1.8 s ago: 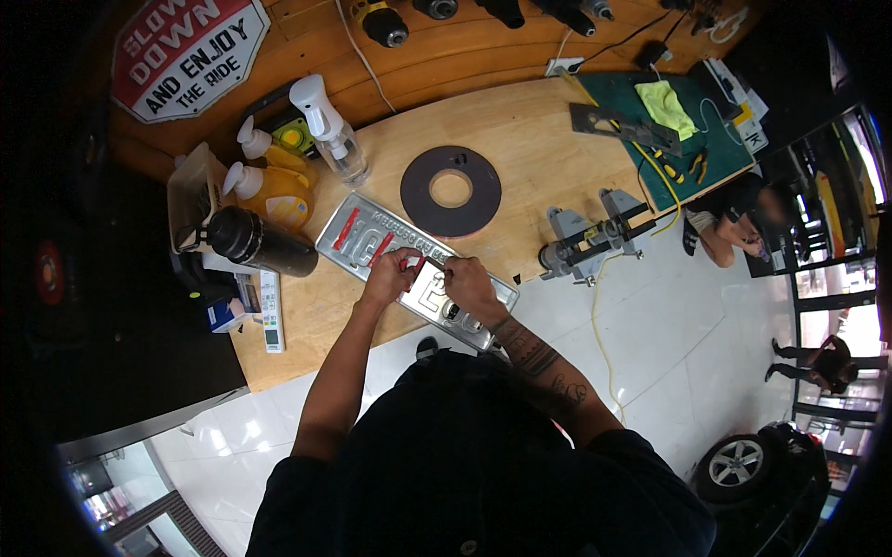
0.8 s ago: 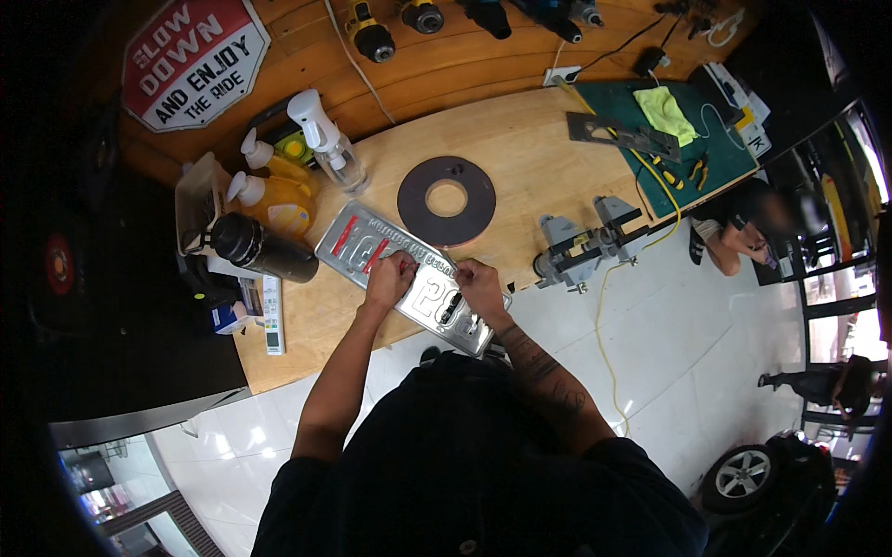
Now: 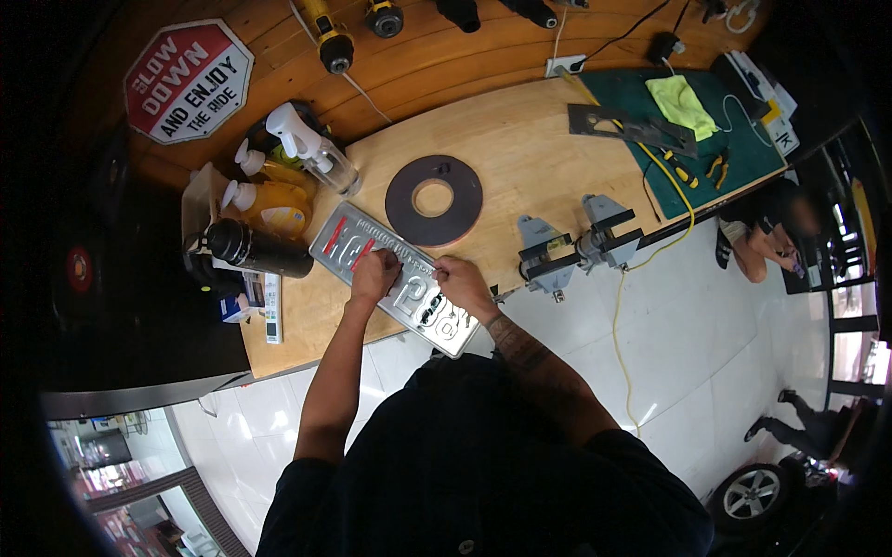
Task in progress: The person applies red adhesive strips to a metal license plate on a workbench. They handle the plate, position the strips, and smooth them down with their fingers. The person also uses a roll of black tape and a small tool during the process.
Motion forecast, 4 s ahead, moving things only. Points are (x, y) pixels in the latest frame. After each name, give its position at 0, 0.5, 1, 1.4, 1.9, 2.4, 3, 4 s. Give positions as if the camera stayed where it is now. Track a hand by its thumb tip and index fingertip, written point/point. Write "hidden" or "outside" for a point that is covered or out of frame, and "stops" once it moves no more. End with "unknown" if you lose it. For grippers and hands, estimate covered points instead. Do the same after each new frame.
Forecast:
left hand: (394, 267)/(391, 266) (375, 277)/(385, 270) (367, 269)/(374, 266) (401, 290)/(385, 266) (402, 288)/(386, 263) (399, 272)/(395, 261) (400, 273)/(400, 267) (342, 262)/(347, 267)

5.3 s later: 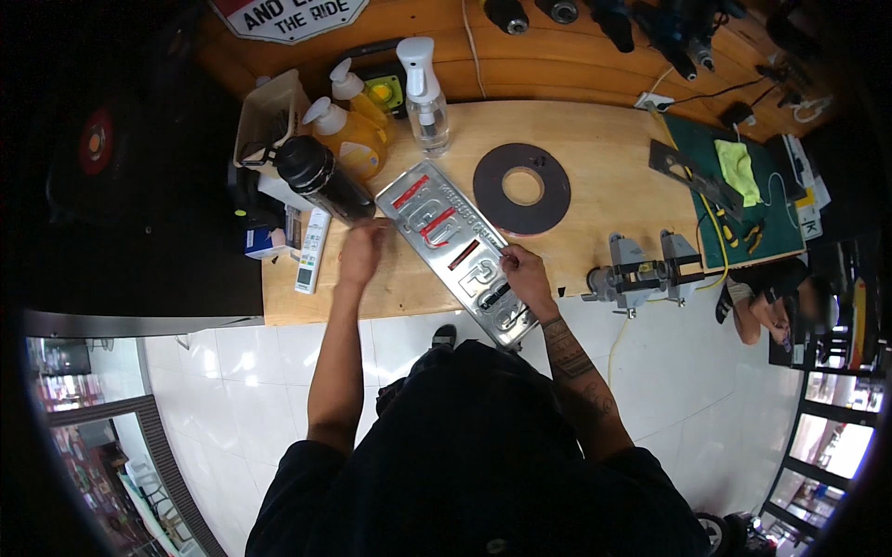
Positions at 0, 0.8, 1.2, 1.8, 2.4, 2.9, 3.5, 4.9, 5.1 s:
left hand: (390, 235)/(393, 226) (340, 246)/(342, 233) (358, 248)/(356, 237) (467, 286)/(450, 244) (469, 290)/(454, 245) (464, 256)/(464, 232) (465, 248)/(477, 242) stops

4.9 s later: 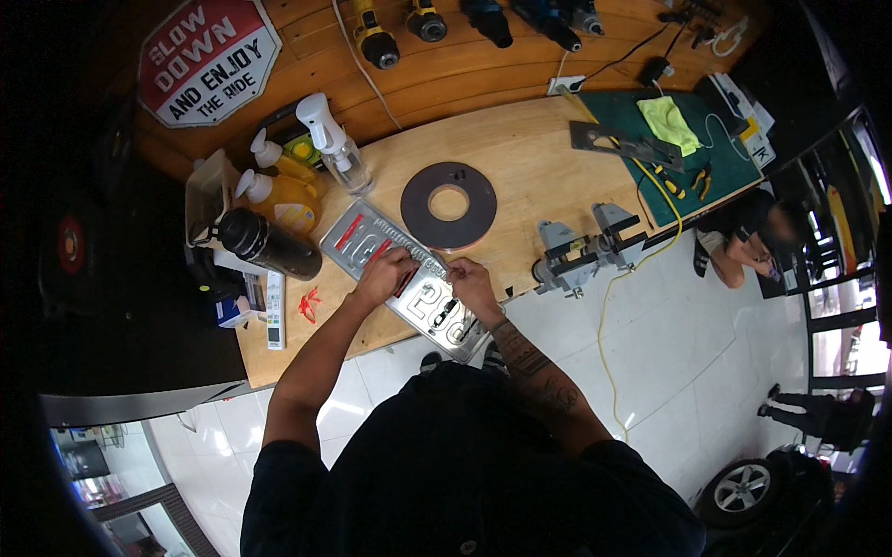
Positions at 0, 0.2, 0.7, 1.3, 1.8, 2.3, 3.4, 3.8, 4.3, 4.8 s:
small silver utility knife: (440, 260) (440, 260) (440, 261) (446, 261) (448, 260) (440, 253) (412, 234) (411, 235) (412, 236) (409, 245)
red tape backing strip: (406, 281) (405, 281) (356, 296) (303, 314) (290, 310) stops
left hand: (404, 274)/(417, 264) (405, 273)/(415, 266) (413, 269)/(414, 260) (305, 309)/(308, 309) (290, 310)/(291, 307) (279, 301)/(278, 296) (389, 295)/(364, 278) (390, 295)/(364, 279) (397, 297)/(367, 278) (387, 286)/(366, 275)
right hand: (450, 270)/(447, 269) (451, 270)/(447, 270) (449, 271)/(447, 268) (453, 273)/(452, 269) (457, 271)/(453, 269) (449, 267)/(444, 261) (427, 231)/(424, 230) (425, 232)/(424, 230) (426, 236)/(425, 234) (423, 253)/(421, 250)

